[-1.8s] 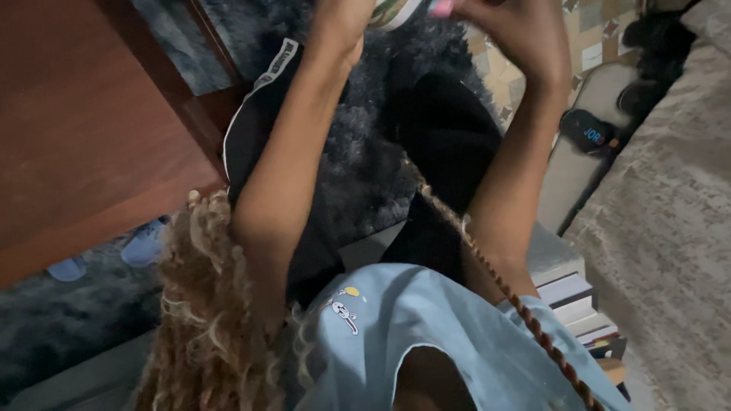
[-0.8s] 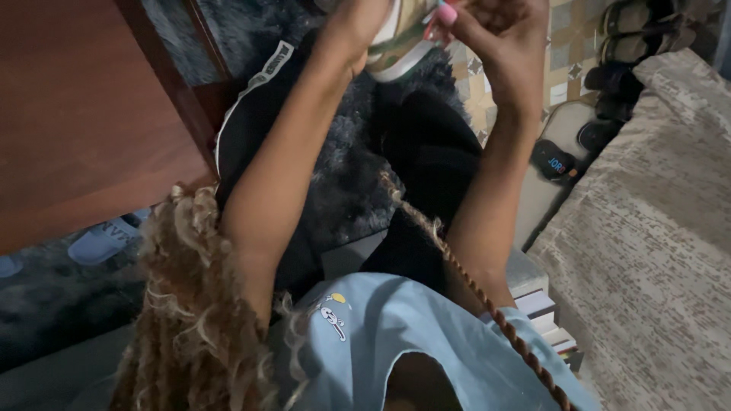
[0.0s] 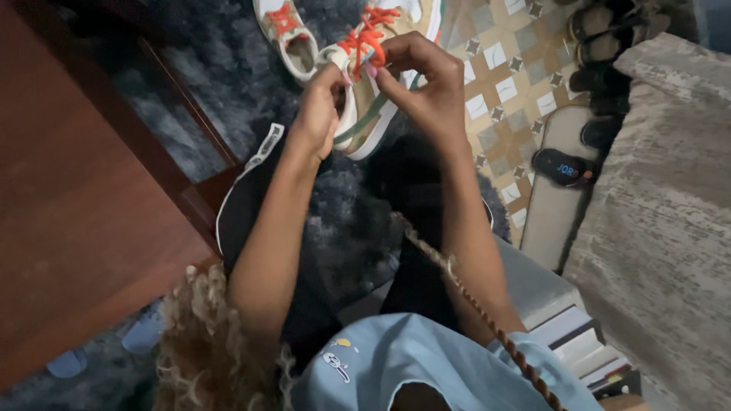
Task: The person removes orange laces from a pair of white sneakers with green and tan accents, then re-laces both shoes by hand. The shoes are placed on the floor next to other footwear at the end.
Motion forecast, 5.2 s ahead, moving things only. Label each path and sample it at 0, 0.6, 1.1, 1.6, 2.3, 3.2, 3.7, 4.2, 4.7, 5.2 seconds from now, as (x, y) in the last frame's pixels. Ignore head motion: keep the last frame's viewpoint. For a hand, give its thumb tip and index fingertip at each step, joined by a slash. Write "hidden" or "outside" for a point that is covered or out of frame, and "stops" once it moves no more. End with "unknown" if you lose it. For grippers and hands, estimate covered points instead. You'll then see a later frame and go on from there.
white, tan and green sneaker: (379, 74) (388, 44) (389, 43) (387, 42) (377, 35) (371, 48) (365, 38) (378, 45) (353, 54) (350, 59)
orange shoelace: (368, 38) (382, 23) (383, 21) (386, 22) (374, 20) (377, 24) (370, 12) (372, 31) (348, 29) (345, 36)
left hand: (341, 72)/(360, 64) (343, 65)/(358, 59) (358, 68)/(366, 51) (363, 70)/(369, 51) (359, 65)/(361, 50) (376, 74)/(377, 60) (372, 64)/(365, 63) (282, 91)/(272, 89) (370, 99)/(368, 90) (362, 94)/(366, 93)
right hand: (376, 68)/(382, 54) (385, 66)/(390, 52) (389, 64)/(395, 55) (397, 62)/(399, 49) (381, 62)/(390, 55) (380, 74)/(404, 58) (390, 71)/(403, 44) (410, 49)/(424, 41) (391, 70)/(400, 56) (381, 83)/(389, 67)

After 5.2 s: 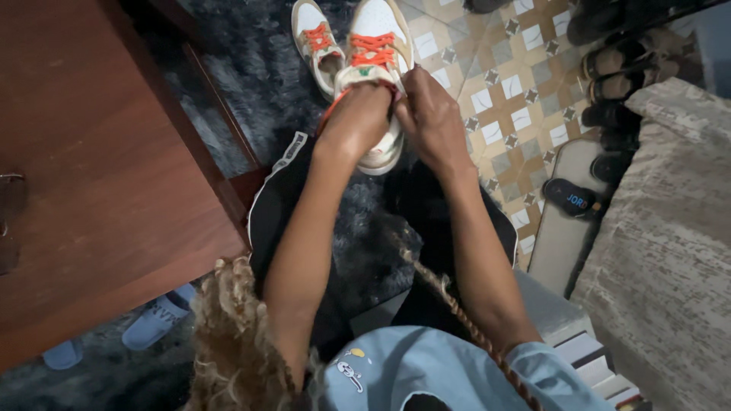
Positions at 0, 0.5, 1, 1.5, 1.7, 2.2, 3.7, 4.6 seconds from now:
white, tan and green sneaker: (375, 74) (400, 72) (410, 76) (401, 77) (388, 86) (383, 99) (387, 121) (380, 124)
orange shoelace: (370, 53) (403, 35) (388, 59) (408, 48) (398, 46) (398, 61) (414, 91) (390, 107)
left hand: (381, 108)/(384, 107) (386, 65)/(353, 74) (356, 67)/(353, 86) (406, 90)/(394, 90) (387, 63)/(352, 32) (368, 68)/(365, 42) (379, 80)/(374, 71) (382, 90)/(379, 77)
right hand: (401, 99)/(410, 85) (442, 74)/(451, 68) (450, 64)/(462, 55) (439, 65)/(448, 56) (431, 66)/(441, 42) (412, 70)/(436, 44) (419, 97)/(424, 83) (397, 88)/(399, 81)

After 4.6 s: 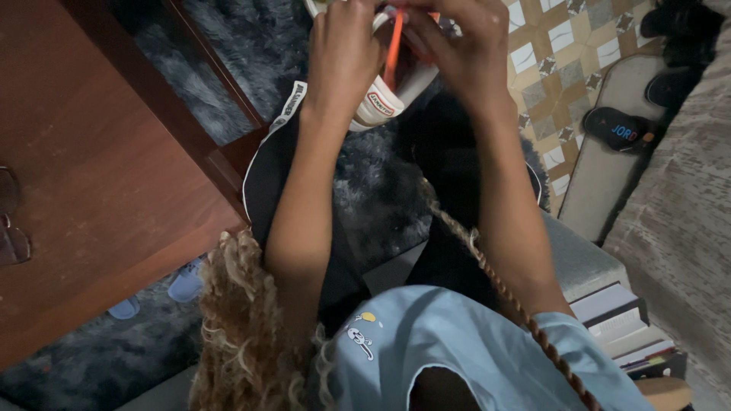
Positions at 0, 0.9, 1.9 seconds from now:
white, tan and green sneaker: (388, 63) (384, 55) (384, 20)
orange shoelace: (396, 40) (389, 21) outside
left hand: (388, 17)/outside (370, 21)/outside outside
right hand: (404, 13)/(405, 2) (406, 1)/outside (405, 9)/outside

